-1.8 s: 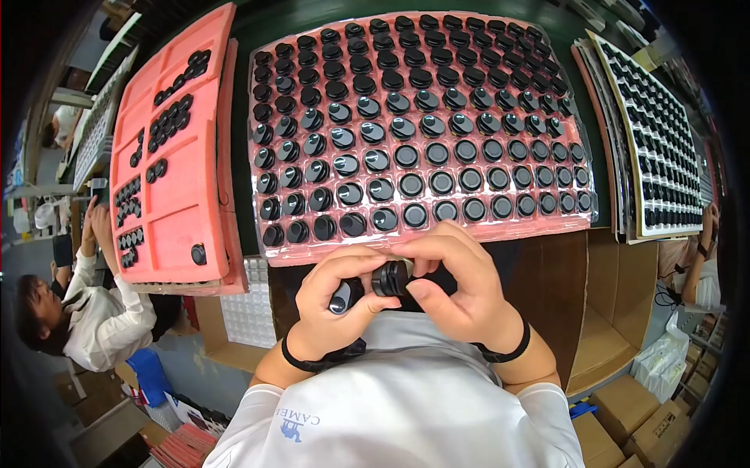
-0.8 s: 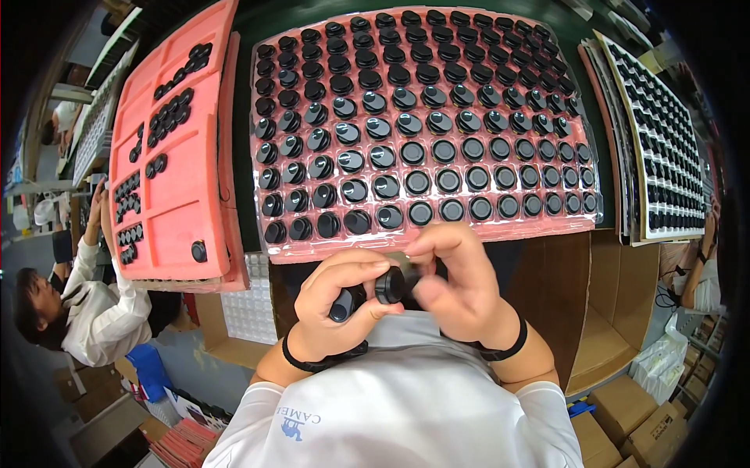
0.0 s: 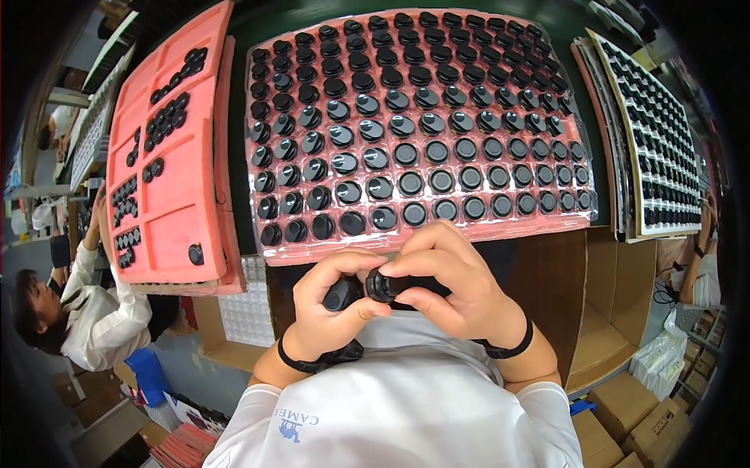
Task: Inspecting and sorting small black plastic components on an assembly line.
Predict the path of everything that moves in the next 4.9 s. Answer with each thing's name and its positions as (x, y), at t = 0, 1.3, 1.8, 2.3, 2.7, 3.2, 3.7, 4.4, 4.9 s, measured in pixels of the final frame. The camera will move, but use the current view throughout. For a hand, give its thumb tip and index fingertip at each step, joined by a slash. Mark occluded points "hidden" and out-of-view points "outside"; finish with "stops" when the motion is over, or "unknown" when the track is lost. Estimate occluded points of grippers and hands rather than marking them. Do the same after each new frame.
stack of black oval plates: (341, 294) (362, 293) (362, 303) (339, 300) (335, 294) (338, 303) (331, 291) (334, 300) (333, 302)
round black mount base: (379, 285) (569, 127) stops
black oval plate: (390, 284) (569, 123) stops
round black mount base: (404, 154) (404, 154) (404, 154) (405, 154) (383, 265) (375, 283) (366, 278) (370, 286) (371, 289)
black oval plate: hidden hidden (382, 280) (407, 151) (393, 260) (387, 277) (422, 260) (392, 275) (387, 284)
left hand: (394, 315)/(372, 257) (312, 271)/(393, 239) (337, 282)/(390, 240) (320, 289)/(377, 270) (377, 292)/(361, 249) (380, 298)/(365, 258) (371, 306)/(365, 256) (377, 304)/(363, 263) (379, 308)/(364, 266)
right hand: (399, 299)/(391, 266) (461, 256)/(453, 231) (389, 299)/(377, 271) (417, 162)/(413, 143) (397, 274)/(393, 246) (393, 293)/(386, 259) (441, 266)/(411, 233) (387, 284)/(378, 250) (386, 286)/(379, 250)

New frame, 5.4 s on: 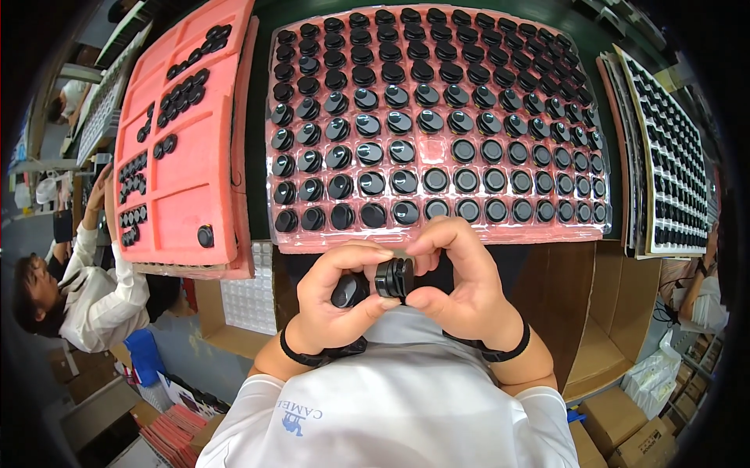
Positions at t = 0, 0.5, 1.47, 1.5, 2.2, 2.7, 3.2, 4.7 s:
stack of black oval plates: (348, 290) (349, 280) (358, 291) (361, 292) (393, 309) (365, 305) (355, 282) (349, 308)
round black mount base: (388, 278) (402, 249) (432, 151) stops
black oval plate: (404, 277) (407, 246) (432, 148) stops
round black mount base: (435, 180) (435, 180) (435, 180) (435, 180) (435, 180) (435, 180) (407, 254) (394, 287)
black oval plate: hidden hidden hidden hidden (411, 305) (446, 198) (412, 250) (424, 277)
left hand: (396, 302)/(384, 254) (383, 297)/(385, 233) (312, 270)/(385, 222) (316, 269)/(387, 221) (413, 335)/(436, 306) (399, 328)/(401, 313) (399, 295)/(390, 260) (401, 305)/(391, 266)
right hand: (401, 299)/(410, 247) (419, 265)/(416, 232) (392, 286)/(378, 260) (388, 297)/(373, 273) (418, 322)/(405, 296) (441, 212)/(440, 189) (425, 261)/(422, 235) (413, 292)/(406, 250)

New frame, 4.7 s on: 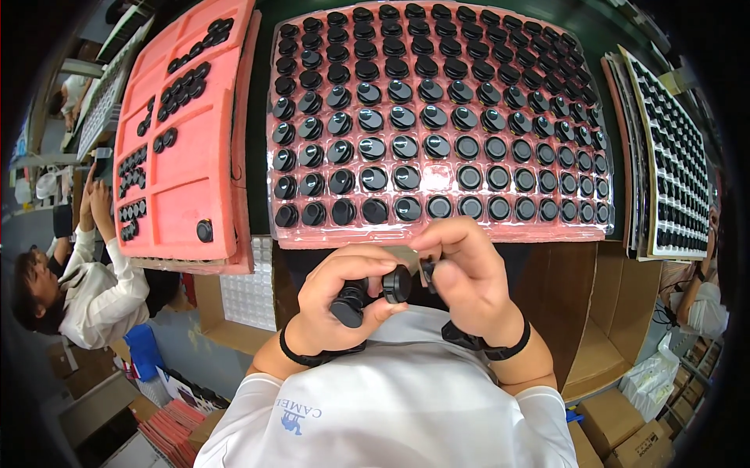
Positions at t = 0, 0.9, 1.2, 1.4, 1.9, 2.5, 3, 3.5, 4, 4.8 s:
stack of black oval plates: (349, 304) (350, 280) (360, 283) (365, 285) (380, 281) (377, 291) (362, 295) (346, 282) (350, 294) (348, 295)
round black mount base: (396, 284) (390, 267) (436, 182) stops
black oval plate: (427, 275) (401, 266) (438, 180) stops
round black mount base: (438, 207) (438, 207) (438, 207) (438, 207) (438, 207) (438, 207) (404, 273) (388, 271) (393, 284) (395, 287)
black oval plate: hidden hidden hidden hidden hidden (442, 206) (414, 265) (439, 252) (410, 279) (427, 277)
left hand: (403, 302)/(393, 263) (398, 288)/(387, 241) (397, 288)/(398, 257) (403, 290)/(405, 269) (409, 300)/(415, 278) (405, 296)/(413, 287) (402, 290)/(398, 254) (388, 297)/(378, 253) (391, 298)/(389, 260) (390, 307)/(391, 267)
right hand: (415, 290)/(408, 247) (413, 274)/(407, 246) (451, 194)/(449, 170) (451, 189)/(447, 165) (399, 294)/(378, 280) (449, 220)/(448, 196) (417, 278)/(411, 248) (451, 259)/(429, 233) (411, 284)/(405, 251) (417, 283)/(411, 243)

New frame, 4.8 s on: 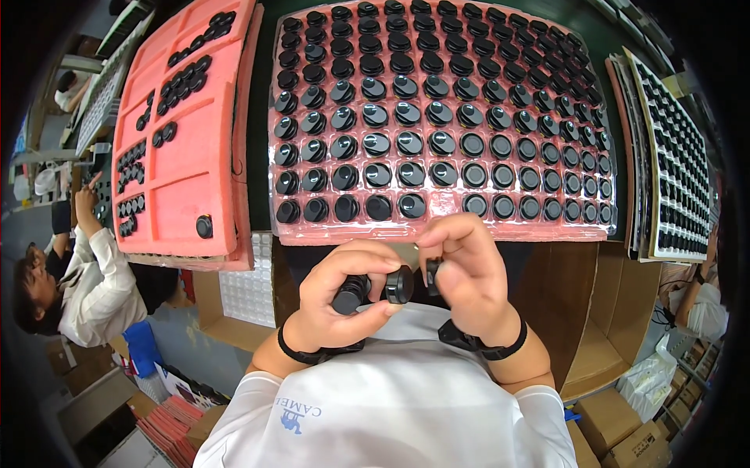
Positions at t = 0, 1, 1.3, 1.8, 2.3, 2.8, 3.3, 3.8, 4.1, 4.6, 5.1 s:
stack of black oval plates: (350, 294) (351, 271) (360, 272) (370, 277) (376, 283) (371, 276) (367, 295) (351, 279) (351, 284) (351, 291) (351, 293)
round black mount base: (398, 285) (424, 235) (444, 206) stops
black oval plate: (432, 276) (428, 233) (448, 202) stops
round black mount base: (475, 205) (475, 205) (475, 205) (475, 205) (475, 205) (441, 255) (412, 275) (393, 267) (396, 270) (397, 278) (397, 283)
black oval plate: hidden hidden hidden hidden (449, 244) (450, 252) (425, 272) (434, 260) (412, 268) (430, 271) (436, 274)
left hand: (392, 306)/(394, 265) (394, 287)/(385, 233) (346, 278)/(388, 239) (333, 263)/(395, 221) (355, 274)/(404, 237) (407, 294)/(409, 246) (405, 289)/(401, 255) (394, 288)/(387, 246) (397, 288)/(390, 246) (398, 298)/(392, 254) (397, 301)/(394, 256)
right hand: (422, 281)/(415, 241) (434, 253)/(440, 222) (456, 215)/(460, 193) (400, 285)/(395, 257) (445, 266)/(450, 238) (450, 270)/(458, 240) (427, 280)/(419, 248) (458, 248)/(418, 239) (432, 273)/(430, 235) (418, 275)/(411, 239) (427, 274)/(415, 230)

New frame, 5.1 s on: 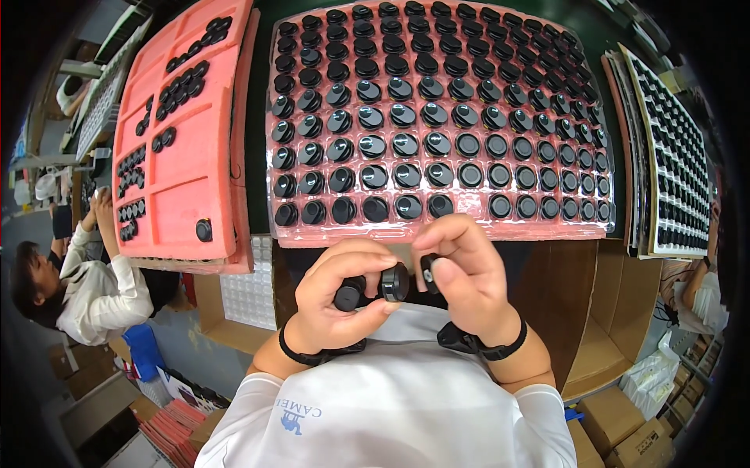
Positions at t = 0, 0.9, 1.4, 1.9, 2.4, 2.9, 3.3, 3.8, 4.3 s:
stack of black oval plates: (349, 294) (359, 278) (357, 275) (373, 287) (358, 279) (361, 283) (357, 290) (348, 280) (354, 290)
round black mount base: (394, 283) (440, 233) (473, 205) stops
black oval plate: (431, 274) (443, 230) (475, 203) stops
round black mount base: (470, 174) (470, 174) (470, 174) (470, 174) (471, 175) (400, 278) (399, 274) (388, 271) (393, 279)
black oval plate: hidden hidden hidden (384, 282) (478, 174) (412, 280) (410, 269) (443, 252) (408, 275)
left hand: (395, 301)/(391, 257) (389, 290)/(392, 238) (315, 269)/(389, 231) (340, 272)/(393, 202) (331, 270)/(390, 231) (401, 299)/(403, 252) (397, 286)/(392, 251) (396, 293)/(380, 247) (407, 300)/(392, 255)
right hand: (423, 274)/(412, 230) (451, 247)/(459, 220) (479, 217)/(483, 196) (393, 295)/(383, 267) (482, 186)/(488, 166) (422, 292)/(411, 267) (414, 278)/(406, 247) (463, 241)/(427, 231) (408, 274)/(399, 246)

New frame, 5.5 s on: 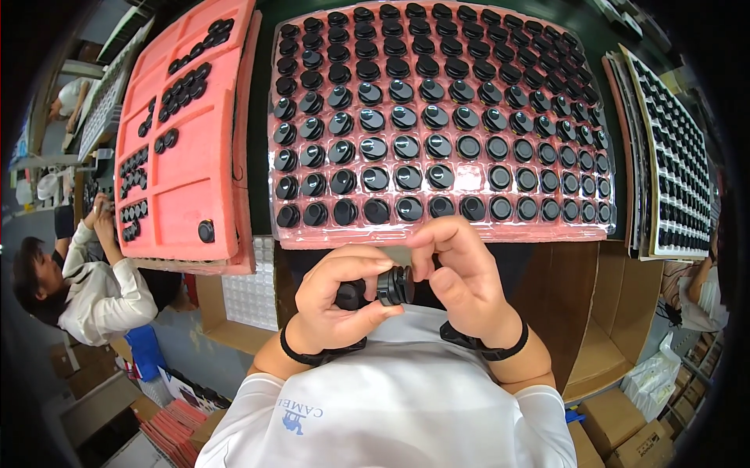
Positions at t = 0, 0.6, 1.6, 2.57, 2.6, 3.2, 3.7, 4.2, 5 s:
stack of black oval plates: (350, 295) (354, 277) (373, 292) (360, 278) (360, 277) (361, 300) (369, 327) (346, 365) (338, 413)
round black mount base: (388, 287) (420, 244) (470, 178) stops
black oval plate: (404, 284) (425, 242) (471, 175) stops
round black mount base: (468, 146) (468, 146) (468, 146) (398, 265) (398, 267) (388, 289) (406, 323) (380, 380) (371, 434)
black oval plate: hidden hidden hidden (405, 264) (404, 266) (396, 280) (461, 305) (396, 364) (392, 419)
left hand: (401, 308)/(385, 262) (379, 295)/(384, 240) (341, 281)/(390, 209) (387, 278)/(391, 235) (390, 280)/(393, 237) (399, 289)/(389, 270) (405, 333)/(400, 293) (394, 359)/(380, 345) (385, 409)/(369, 410)
right hand: (422, 288)/(414, 244) (436, 259)/(436, 231) (393, 297)/(376, 278) (435, 265)/(422, 245) (428, 281)/(413, 263) (392, 278)/(391, 256) (491, 270)/(444, 292) (406, 361)/(388, 321) (406, 426)/(394, 407)

